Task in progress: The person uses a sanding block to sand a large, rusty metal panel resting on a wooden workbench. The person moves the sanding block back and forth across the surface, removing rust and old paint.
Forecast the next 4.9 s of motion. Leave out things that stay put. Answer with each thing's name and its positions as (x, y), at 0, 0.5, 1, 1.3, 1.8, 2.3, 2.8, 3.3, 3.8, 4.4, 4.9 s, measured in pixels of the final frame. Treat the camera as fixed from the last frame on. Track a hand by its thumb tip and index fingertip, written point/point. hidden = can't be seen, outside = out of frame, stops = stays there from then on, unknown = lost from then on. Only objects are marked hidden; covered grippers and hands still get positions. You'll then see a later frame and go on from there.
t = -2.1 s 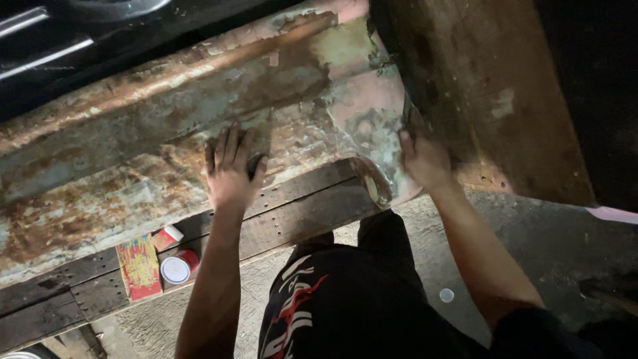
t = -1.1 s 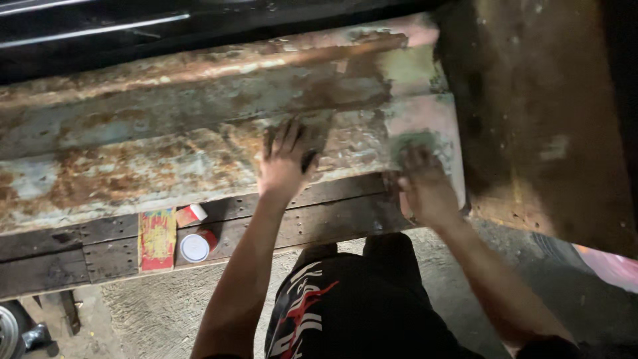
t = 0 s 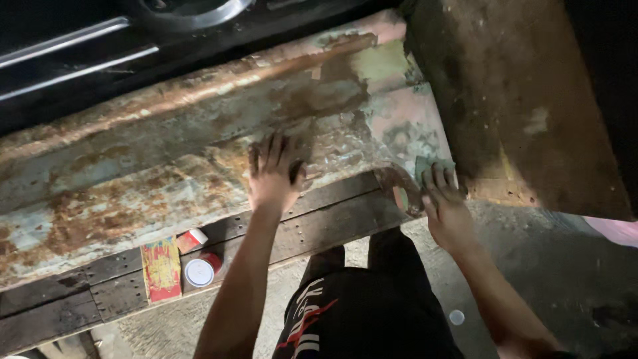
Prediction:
gray-green sandpaper sheet: (435, 173) (430, 151) (433, 143) (417, 141) (408, 150) (422, 158) (427, 158) (413, 166) (424, 170) (415, 151) (391, 136)
left hand: (303, 170)/(292, 137) (300, 169)/(289, 128) (329, 165)/(312, 136) stops
right hand: (424, 193)/(427, 166) (429, 175)/(421, 154) (432, 167)/(434, 179) (408, 162)/(407, 134) (404, 177)/(397, 152) (425, 189)/(416, 166) (419, 186)/(417, 158) (409, 197)/(395, 167) (419, 197)/(415, 168) (403, 176)/(403, 148) (388, 168)/(374, 141)

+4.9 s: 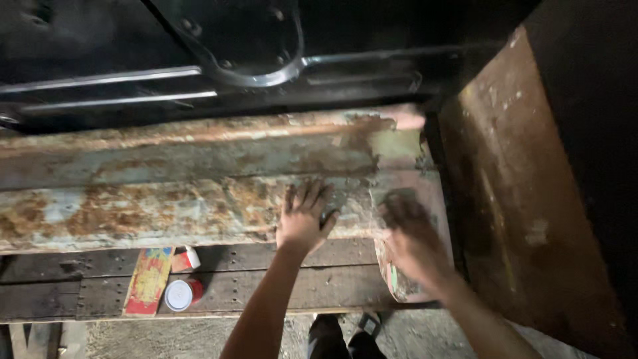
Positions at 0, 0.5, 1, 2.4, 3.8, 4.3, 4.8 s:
gray-green sandpaper sheet: (399, 204) (408, 198) (379, 203) (295, 197) (272, 178) (275, 167) (286, 160)
left hand: (336, 214)/(329, 183) (336, 213)/(325, 182) (335, 207)/(326, 176) (246, 198)/(240, 175) (223, 202)/(211, 177) stops
right hand: (391, 233)/(382, 205) (397, 228)/(403, 213) (367, 231)/(367, 204) (283, 228)/(288, 197) (268, 206)/(270, 180) (265, 190)/(273, 167) (272, 176)/(282, 160)

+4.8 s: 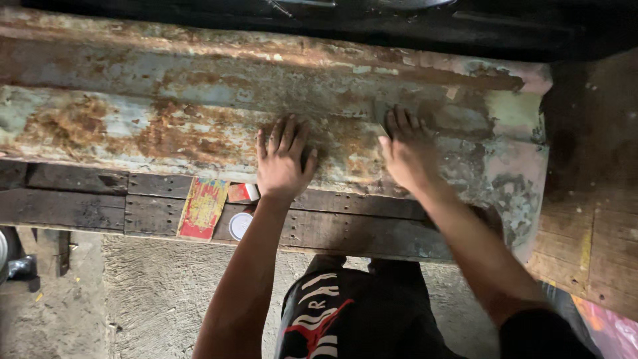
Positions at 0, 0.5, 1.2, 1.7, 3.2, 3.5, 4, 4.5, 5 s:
gray-green sandpaper sheet: (398, 118) (474, 121) (476, 132) (446, 140) (495, 153) (404, 164) (418, 176) (402, 178) (440, 178)
left hand: (313, 153)/(304, 123) (314, 153)/(307, 121) (320, 151)/(311, 123) (322, 147)/(312, 122) (334, 151)/(328, 122) stops
right hand: (381, 134)/(388, 115) (437, 138)/(453, 120) (450, 154)/(467, 128) (421, 164)/(424, 162) (458, 177)/(465, 174) (389, 189)/(399, 165) (401, 202)/(414, 175) (388, 209)/(401, 179) (421, 199)/(434, 173)

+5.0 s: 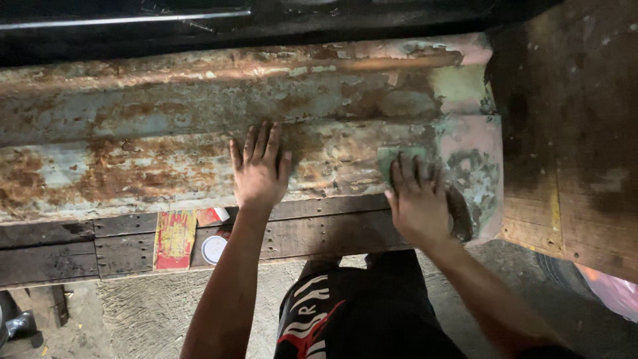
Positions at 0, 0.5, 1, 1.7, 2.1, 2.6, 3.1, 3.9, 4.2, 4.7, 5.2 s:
gray-green sandpaper sheet: (403, 164) (410, 166) (399, 176) (417, 111) (402, 159) (357, 123) (332, 111) (390, 84) (308, 110) (331, 107) (356, 116)
left hand: (287, 154)/(273, 121) (286, 153)/(274, 121) (286, 152)/(274, 121) (285, 154)/(274, 122) (286, 153)/(274, 120) (273, 134)/(260, 115) (269, 127)/(255, 102) (257, 130)/(245, 102) (254, 130)/(242, 103) (265, 127)/(255, 99) (264, 129)/(251, 98)
right hand: (386, 188)/(397, 159) (395, 191)/(405, 161) (385, 205)/(397, 173) (402, 142)/(412, 118) (386, 183)/(397, 155) (339, 138)/(346, 127) (310, 124)/(325, 121) (362, 94)/(377, 105) (296, 125)/(318, 147) (311, 114)/(328, 121) (331, 130)/(344, 140)

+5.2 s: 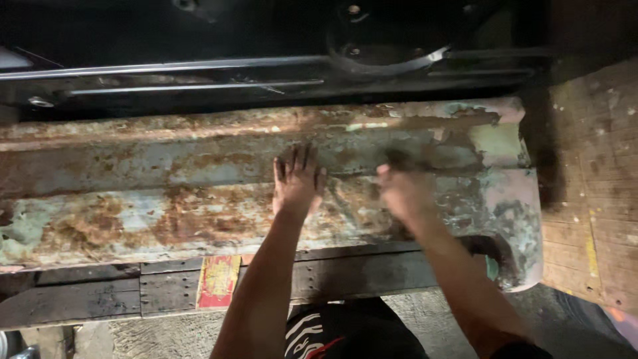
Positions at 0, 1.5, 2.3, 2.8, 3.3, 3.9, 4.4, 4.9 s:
gray-green sandpaper sheet: (403, 162) (401, 158) (485, 146) (473, 116) (468, 113) (471, 113) (455, 116) (445, 109)
left hand: (323, 172)/(312, 145) (315, 170)/(305, 145) (345, 163)/(342, 135) (368, 146)/(352, 120) (367, 141)/(350, 116) (363, 142)/(349, 115) stops
right hand: (381, 174)/(390, 182) (393, 166)/(395, 159) (468, 160)/(471, 157) (456, 148)/(450, 135) (457, 131)/(458, 113) (459, 126)/(458, 116) (443, 133)/(451, 111) (435, 131)/(441, 112)

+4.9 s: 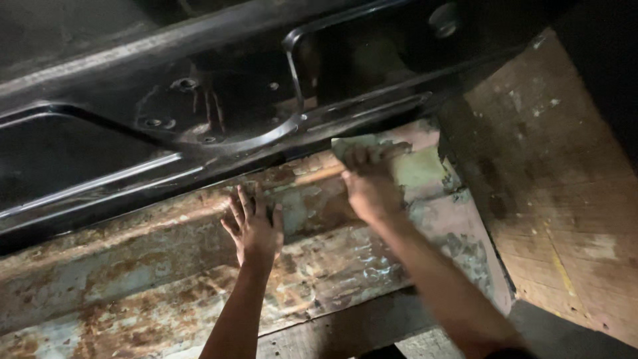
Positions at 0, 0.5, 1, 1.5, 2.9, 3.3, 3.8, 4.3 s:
gray-green sandpaper sheet: (356, 151) (374, 147) (371, 176) (379, 183) (379, 183) (379, 183) (377, 174) (369, 156)
right hand: (349, 178)/(350, 156) (370, 173)/(368, 158) (363, 195)/(371, 167) (387, 145)/(386, 131) (385, 146)/(399, 148) (386, 139)/(402, 148) (370, 201)/(374, 182) (357, 176)/(361, 164)

